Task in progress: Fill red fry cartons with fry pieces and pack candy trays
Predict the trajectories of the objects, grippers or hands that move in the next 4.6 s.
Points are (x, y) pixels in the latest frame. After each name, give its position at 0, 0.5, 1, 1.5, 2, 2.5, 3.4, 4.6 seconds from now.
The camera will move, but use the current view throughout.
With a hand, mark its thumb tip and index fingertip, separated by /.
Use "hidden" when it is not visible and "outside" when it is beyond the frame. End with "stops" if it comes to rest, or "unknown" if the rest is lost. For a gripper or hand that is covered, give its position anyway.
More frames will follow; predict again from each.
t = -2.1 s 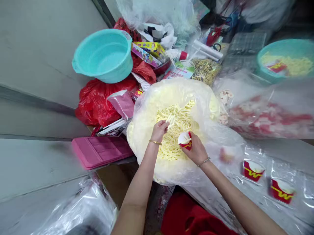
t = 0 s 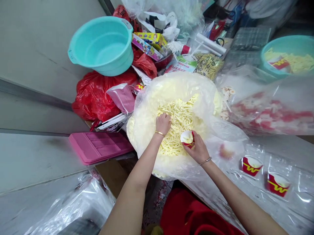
red fry carton: (187, 139) (183, 140) (186, 140) (186, 139) (185, 146) (189, 158) (308, 192) (303, 195)
left hand: (169, 122)/(171, 120) (181, 136)/(179, 133) (179, 132)/(182, 132) (179, 135)/(179, 134) (182, 152)/(183, 144) (192, 175)/(192, 165) outside outside/(201, 228)
right hand: (184, 144)/(191, 132) (179, 144)/(185, 130) (182, 146)/(188, 132) (183, 144)/(190, 131) (182, 152)/(183, 138) (187, 170)/(190, 156) outside outside

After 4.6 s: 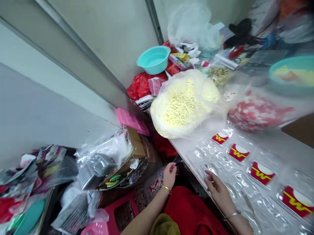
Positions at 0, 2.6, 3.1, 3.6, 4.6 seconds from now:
stack of red fry cartons: hidden (163, 148) (158, 153) (163, 145) (182, 106)
red fry carton: hidden (163, 149) (157, 158) (156, 155) (165, 109)
left hand: (176, 167)/(176, 165) (161, 148)/(161, 148) (153, 154)/(155, 153) (152, 152)/(157, 143) (162, 106)/(164, 108)

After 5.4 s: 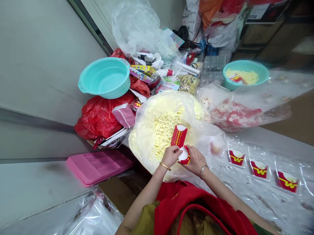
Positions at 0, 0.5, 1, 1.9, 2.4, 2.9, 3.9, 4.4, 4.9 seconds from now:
red fry carton: (184, 155) (191, 156) (188, 152) (176, 144) (180, 148) (182, 151) stops
left hand: (182, 151)/(180, 154) (168, 128)/(169, 126) unknown
right hand: (181, 160)/(186, 148) (185, 162)/(191, 146) (183, 158)/(188, 143) (172, 149)/(175, 136) (177, 153)/(179, 140) (180, 157)/(181, 143) (179, 160)/(184, 145) stops

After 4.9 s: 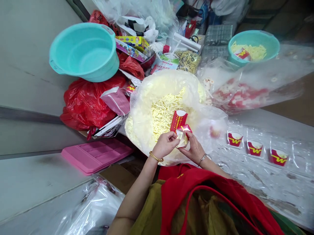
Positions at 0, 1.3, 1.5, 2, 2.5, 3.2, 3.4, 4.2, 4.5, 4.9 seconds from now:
red fry carton: (183, 139) (181, 129) (175, 129) (175, 131) (177, 131) (177, 131) (177, 131) (178, 134) (181, 134) (182, 130)
left hand: (179, 140)/(178, 142) (161, 112)/(158, 116) (161, 119)/(156, 123) (170, 132)/(170, 133) (172, 130)/(171, 133) (170, 132)/(169, 135) (169, 131)/(168, 135) (177, 132)/(178, 132) (180, 132)/(182, 134) (166, 110)/(166, 110)
right hand: (179, 147)/(184, 131) (179, 136)/(185, 122) (173, 136)/(178, 121) (172, 137)/(173, 124) (174, 138)/(178, 123) (174, 137)/(178, 124) (174, 138)/(179, 124) (177, 140)/(178, 126) (178, 138)/(178, 125) (180, 136)/(184, 123)

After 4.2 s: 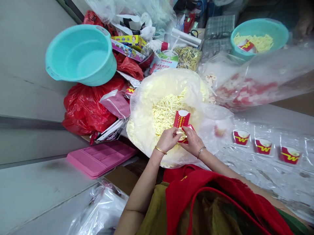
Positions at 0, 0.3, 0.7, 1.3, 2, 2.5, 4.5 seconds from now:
red fry carton: (182, 136) (185, 136) (186, 133) (182, 134) (184, 139) (210, 143) (309, 158)
red fry carton: (190, 128) (190, 128) (190, 128) (190, 128) (190, 128) (190, 128) (194, 133)
left hand: (181, 134)/(182, 134) (184, 134)/(186, 136) (168, 111)/(168, 111) (160, 124)/(161, 125) (183, 140)/(185, 136) (219, 154)/(222, 153) (195, 134)/(192, 129)
right hand: (180, 142)/(181, 128) (182, 139)/(182, 127) (184, 138)/(188, 124) (180, 140)/(183, 126) (180, 144)/(181, 131) (214, 148)/(215, 137) (292, 177)/(287, 168)

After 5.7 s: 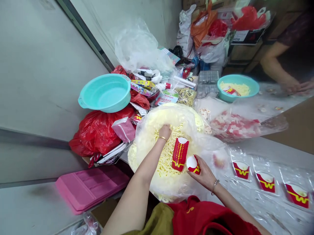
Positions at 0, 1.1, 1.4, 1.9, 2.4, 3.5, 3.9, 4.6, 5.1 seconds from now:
red fry carton: (193, 164) (177, 154) (180, 157) (182, 161) (186, 157) (186, 156) (186, 154) (183, 155) (187, 154)
left hand: (169, 130)/(170, 129) (172, 152)/(172, 152) (174, 153)/(173, 154) (181, 159)/(181, 162) (175, 137)/(173, 140) (185, 157)/(186, 158) (169, 133)/(169, 133) (181, 154)/(181, 156) (173, 137)/(173, 134)
right hand: (190, 170)/(193, 155) (174, 161)/(178, 147) (178, 164)/(182, 150) (181, 166)/(181, 152) (184, 163)/(187, 148) (184, 161)/(184, 148) (184, 160)/(188, 146) (181, 158)/(181, 147) (184, 159)/(189, 147)

